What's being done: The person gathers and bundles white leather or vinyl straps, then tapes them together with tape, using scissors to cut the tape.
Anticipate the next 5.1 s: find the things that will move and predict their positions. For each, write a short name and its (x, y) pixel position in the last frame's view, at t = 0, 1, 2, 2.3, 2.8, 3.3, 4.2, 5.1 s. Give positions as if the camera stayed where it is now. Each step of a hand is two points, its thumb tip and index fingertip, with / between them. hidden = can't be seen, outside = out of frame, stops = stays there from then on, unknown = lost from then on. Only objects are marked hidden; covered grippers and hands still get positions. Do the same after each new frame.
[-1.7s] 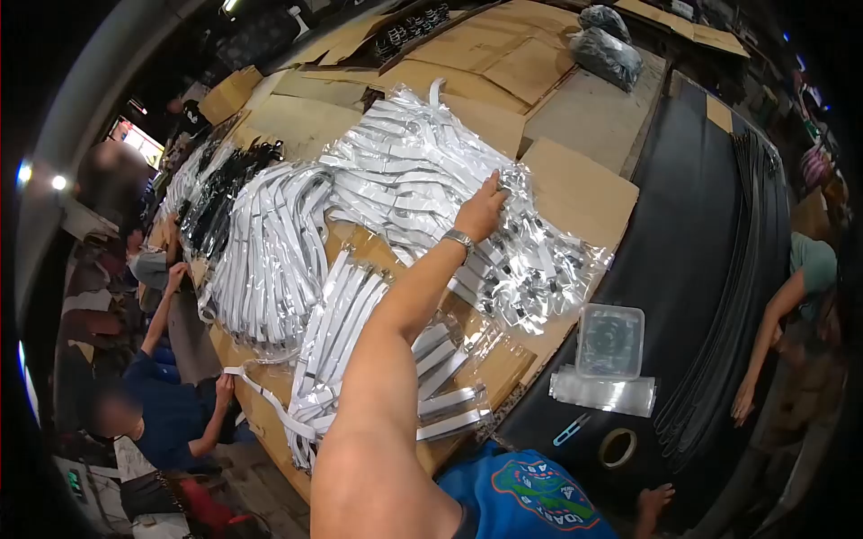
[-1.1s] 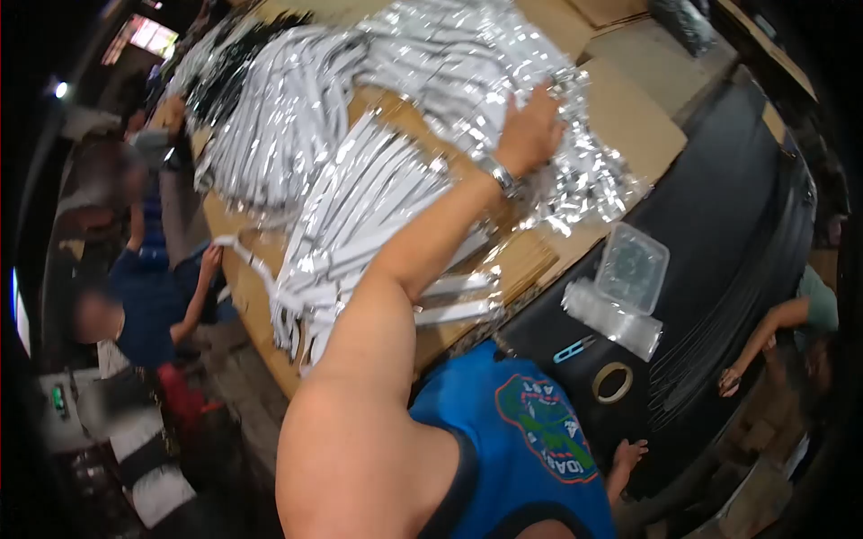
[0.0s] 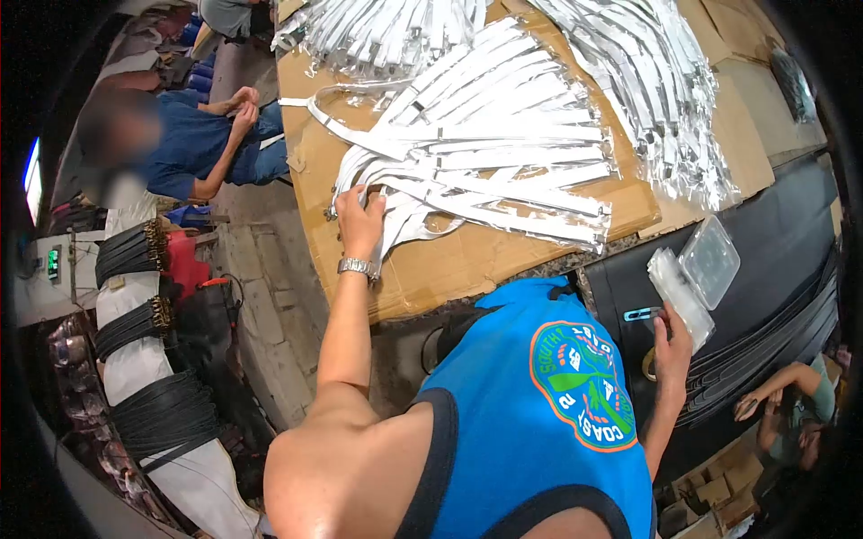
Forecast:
white suspender strap with metal clips: (367, 182) (375, 150) (452, 127) (554, 187) (583, 195) (641, 120) (636, 233) (654, 255)
left hand: (381, 200)/(361, 188) (363, 153)/(364, 145) (447, 113)/(442, 123) (550, 167)/(564, 164) (580, 186)/(583, 219) (624, 81)/(643, 101) (638, 286)/(642, 285) (650, 312)/(660, 294)
right hand: (661, 321)/(667, 304) (647, 309)/(655, 293) (640, 329)/(648, 313) (641, 322)/(645, 304) (602, 305)/(596, 289) (636, 272)/(631, 261) (701, 327)/(716, 323) (673, 343)/(694, 325)

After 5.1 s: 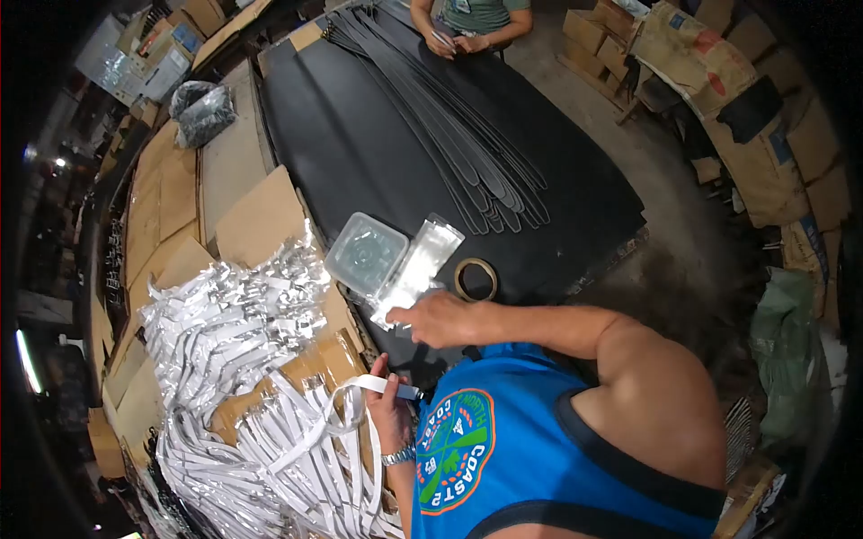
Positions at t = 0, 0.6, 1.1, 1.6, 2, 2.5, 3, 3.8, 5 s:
white suspender strap with metal clips: (344, 391) (342, 385) (342, 383) (340, 384) (342, 383) (345, 371) (318, 404) (332, 383) (331, 385)
clear plastic sleeve: hidden hidden (424, 252) (418, 227) (409, 304) (384, 337) (428, 284) (391, 382) (383, 384)
left hand: (395, 375)/(382, 358) (389, 375)/(383, 364) (386, 373)/(382, 363) (377, 375)/(371, 365) (378, 372)/(363, 357) (376, 361)/(372, 356) (320, 393)/(321, 389) (348, 369)/(350, 367) (357, 380)/(355, 378)
right hand: (420, 333)/(396, 313) (448, 231)/(438, 228) (435, 223)/(430, 221) (411, 214)/(414, 212) (388, 348)/(387, 345) (375, 356)/(371, 344) (421, 299)/(421, 292) (384, 398)/(389, 391) (375, 376)/(378, 369)

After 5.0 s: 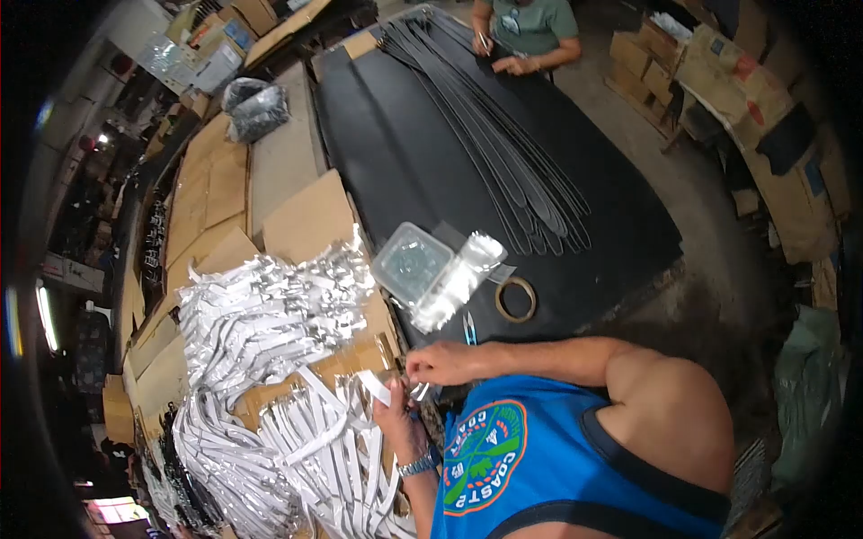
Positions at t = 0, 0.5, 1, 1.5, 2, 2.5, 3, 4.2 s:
white suspender strap with metal clips: (367, 384) (357, 390) (341, 400) (336, 400) (338, 396) (336, 394) (350, 393) (332, 389)
clear plastic sleeve: (418, 388) (411, 400) (408, 401) (409, 395) (447, 380) (422, 380) (400, 397) (393, 419)
left hand: (393, 381)/(392, 380) (381, 390)/(384, 391) (358, 385)/(366, 390) (352, 389)/(360, 388) (357, 386)/(360, 386) (357, 380)/(363, 383) (390, 392)/(389, 390) (398, 419)/(382, 415)
right hand: (412, 380)/(415, 373) (424, 404)/(426, 397) (431, 398)/(434, 394) (437, 388)/(440, 384) (431, 372)/(434, 367) (446, 371)/(451, 366) (371, 385)/(377, 389) (340, 384)/(343, 383)

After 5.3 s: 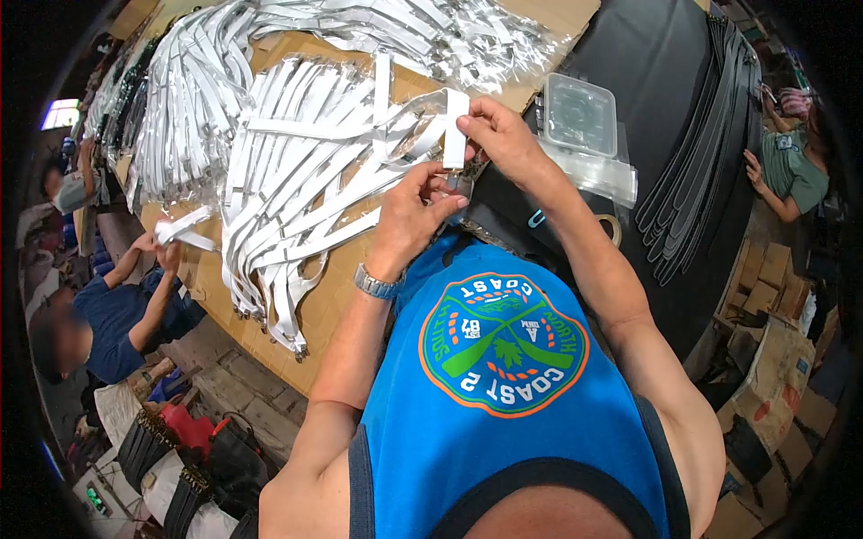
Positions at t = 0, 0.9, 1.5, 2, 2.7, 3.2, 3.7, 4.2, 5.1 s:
white suspender strap with metal clips: (440, 108) (433, 134) (424, 155) (425, 158) (433, 158) (428, 157) (439, 154) (443, 152) (431, 155)
clear plastic sleeve: (458, 191) (469, 207) (472, 210) (459, 210) (459, 198) (460, 197) (463, 194) (468, 197) (458, 196)
clear plastic sleeve: hidden hidden hidden hidden hidden hidden (581, 166) (585, 164) (539, 168)
left hand: (459, 201)/(448, 171) (461, 175)/(448, 157) (456, 192)/(446, 183) (420, 166)/(436, 177) (426, 173)/(436, 173) (432, 168)/(433, 167) (422, 155)/(432, 160) (448, 180)/(433, 165) (449, 190)/(440, 168)
right hand: (458, 120)/(457, 123) (455, 158)/(454, 175) (447, 165)/(448, 146) (464, 201)/(465, 200) (458, 188)/(453, 189) (551, 175)/(549, 166) (614, 173)/(615, 167) (608, 164)/(612, 157) (551, 174)/(549, 169)

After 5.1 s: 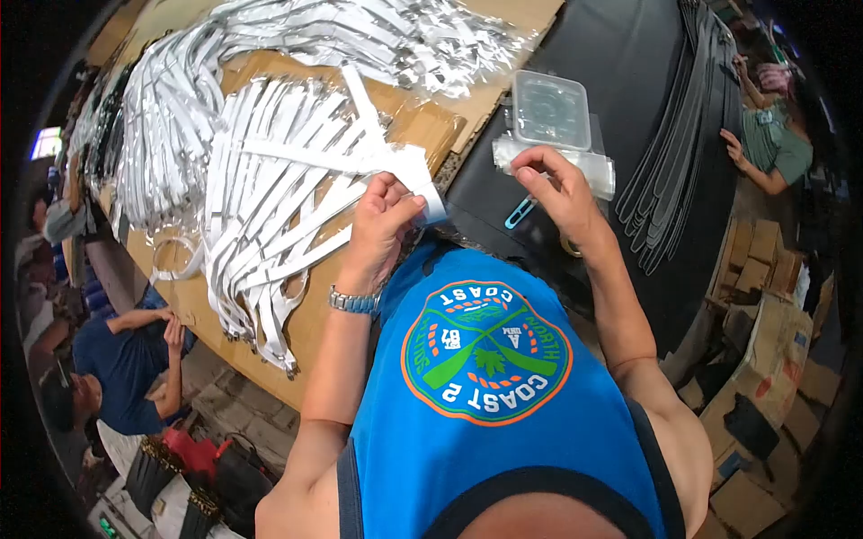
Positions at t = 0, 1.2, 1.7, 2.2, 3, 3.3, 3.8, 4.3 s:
white suspender strap with metal clips: (398, 166) (383, 175) (393, 170) (399, 175) (391, 177) (386, 178) (388, 180) (395, 181)
clear plastic sleeve: (429, 205) (422, 224) (422, 219) (423, 223) (425, 229) (421, 235) stops
clear plastic sleeve: (510, 168) (424, 179) (435, 178) (435, 185) (416, 190) stops
left hand: (419, 200)/(408, 178) (411, 203)/(408, 186) (417, 201)/(408, 173) (422, 211)/(402, 180) (411, 204)/(407, 184) (390, 185)/(398, 196) (389, 193)/(390, 207) (393, 194)/(394, 208)
right hand: (520, 175)/(519, 170) (424, 191)/(403, 166) (433, 172)/(416, 145) (438, 189)/(414, 159) (426, 190)/(398, 160) (423, 206)/(397, 178) (421, 188)/(398, 157) (421, 183)/(409, 150)

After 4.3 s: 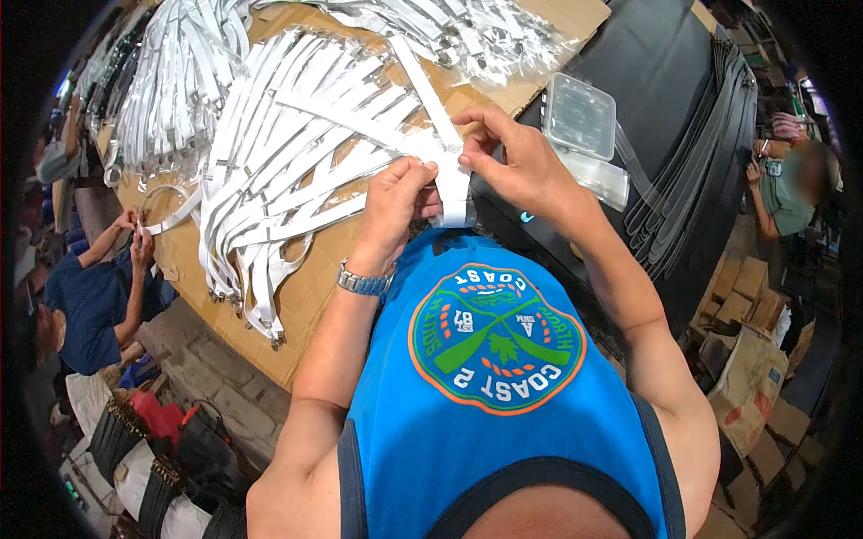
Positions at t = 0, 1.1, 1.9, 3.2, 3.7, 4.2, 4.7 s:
white suspender strap with metal clips: (438, 151) (436, 166) (435, 166) (445, 167) (448, 161) (466, 162) (471, 157)
clear plastic sleeve: (454, 213) (455, 216) (453, 214) (457, 216) (467, 208) (490, 216) (489, 182)
clear plastic sleeve: (452, 164) (458, 155) (454, 159) (468, 155) (471, 149) (480, 141) (493, 162)
left hand: (431, 165)/(430, 179) (444, 194)/(437, 178) (429, 175)/(427, 186) (433, 173)/(438, 183) (431, 145)/(447, 155) (462, 195)/(467, 176) (473, 186)/(475, 177)
right hand: (468, 158)/(461, 123) (454, 152)/(460, 113) (459, 178)/(456, 163) (462, 163)/(470, 119) (481, 223)/(485, 175) (513, 144)/(498, 106) (497, 117)/(489, 112)

